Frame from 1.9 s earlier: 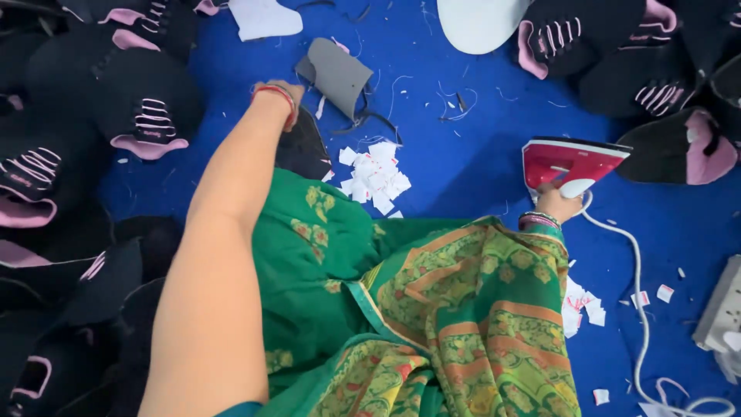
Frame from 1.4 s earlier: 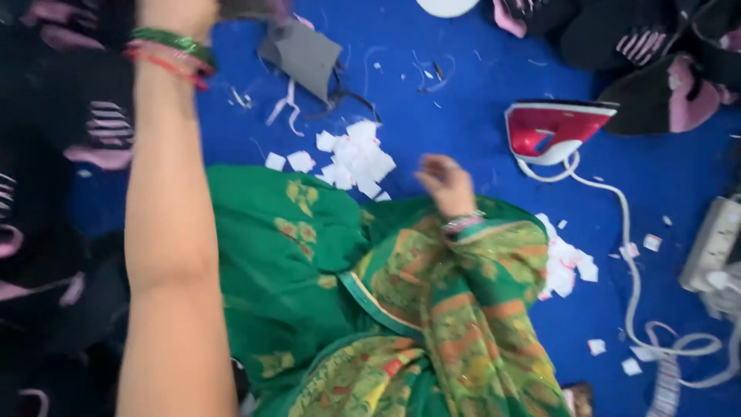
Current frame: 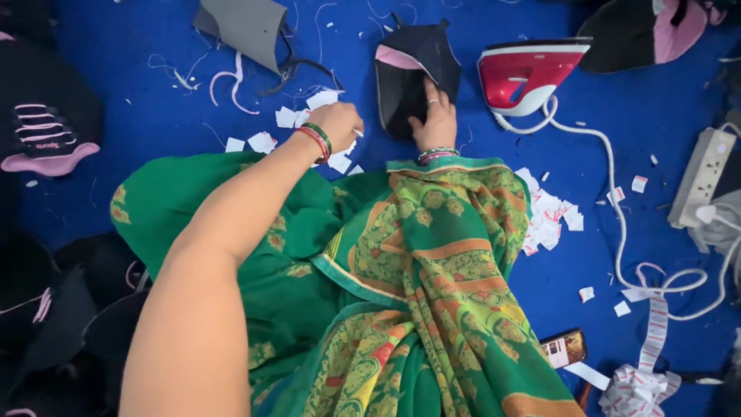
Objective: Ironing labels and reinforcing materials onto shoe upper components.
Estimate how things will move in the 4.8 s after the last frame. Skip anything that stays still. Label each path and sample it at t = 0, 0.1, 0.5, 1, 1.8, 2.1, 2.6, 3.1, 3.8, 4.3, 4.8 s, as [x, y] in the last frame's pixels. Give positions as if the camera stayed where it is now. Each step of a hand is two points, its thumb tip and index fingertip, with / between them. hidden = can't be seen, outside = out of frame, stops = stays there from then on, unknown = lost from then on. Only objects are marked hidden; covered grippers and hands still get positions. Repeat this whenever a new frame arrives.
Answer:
red and white electric iron: [527, 75] [527, 75] [527, 75] [527, 75] [527, 75] [527, 75] [527, 75] [527, 75] [513, 67] [456, 121] [443, 93]
black shoe upper with pink lining: [415, 76] [416, 73] [405, 79] [416, 95] [405, 102] [406, 100] [405, 96] [402, 94] [399, 97] [398, 92] [398, 86]
small white label: [358, 133] [361, 128] [360, 103] [426, 62] [415, 86] [415, 87] [410, 80] stops
left hand: [352, 133]/[358, 133] [353, 126]/[357, 127] [359, 98]/[367, 100] [414, 57]/[423, 54] [406, 79]/[412, 80] [405, 85]/[409, 78] [397, 118]/[403, 94] [397, 118]/[403, 91] [398, 113]/[398, 87] [400, 108]/[402, 82] [400, 106]/[396, 77]
right hand: [412, 120]/[430, 75] [411, 122]/[424, 82] [414, 120]/[415, 99] [407, 136]/[421, 77] [400, 150]/[413, 94] [402, 151]/[411, 95] [406, 147]/[412, 97] [415, 146]/[423, 115] [506, 102]/[530, 88] [445, 127]/[470, 100] [424, 98]/[453, 72]

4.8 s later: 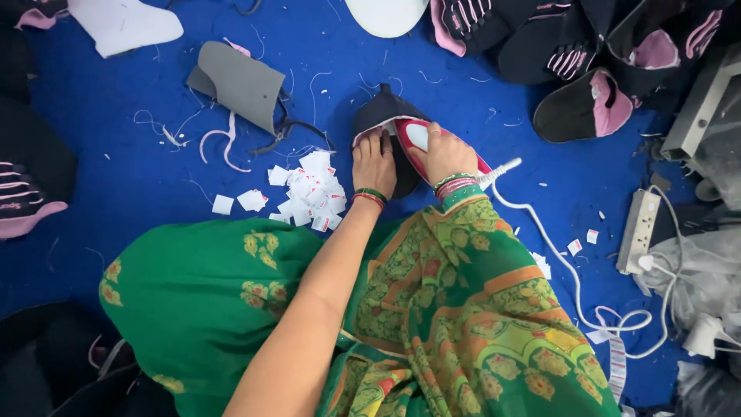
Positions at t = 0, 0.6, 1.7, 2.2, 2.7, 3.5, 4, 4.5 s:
red and white electric iron: [434, 148] [433, 149] [424, 154] [445, 157] [422, 151] [501, 167] [493, 136] [487, 141]
left hand: [387, 155]/[383, 129] [387, 153]/[384, 130] [375, 161]/[369, 123] [374, 160]/[369, 121] [375, 162]/[373, 125] [374, 152]/[381, 119] [363, 132]/[363, 119] unknown
right hand: [410, 148]/[435, 126] [414, 148]/[438, 130] [410, 150]/[433, 130] [426, 156]/[451, 140] [410, 148]/[436, 130] [496, 167]/[522, 157] [485, 150]/[502, 139] [484, 149]/[497, 140]

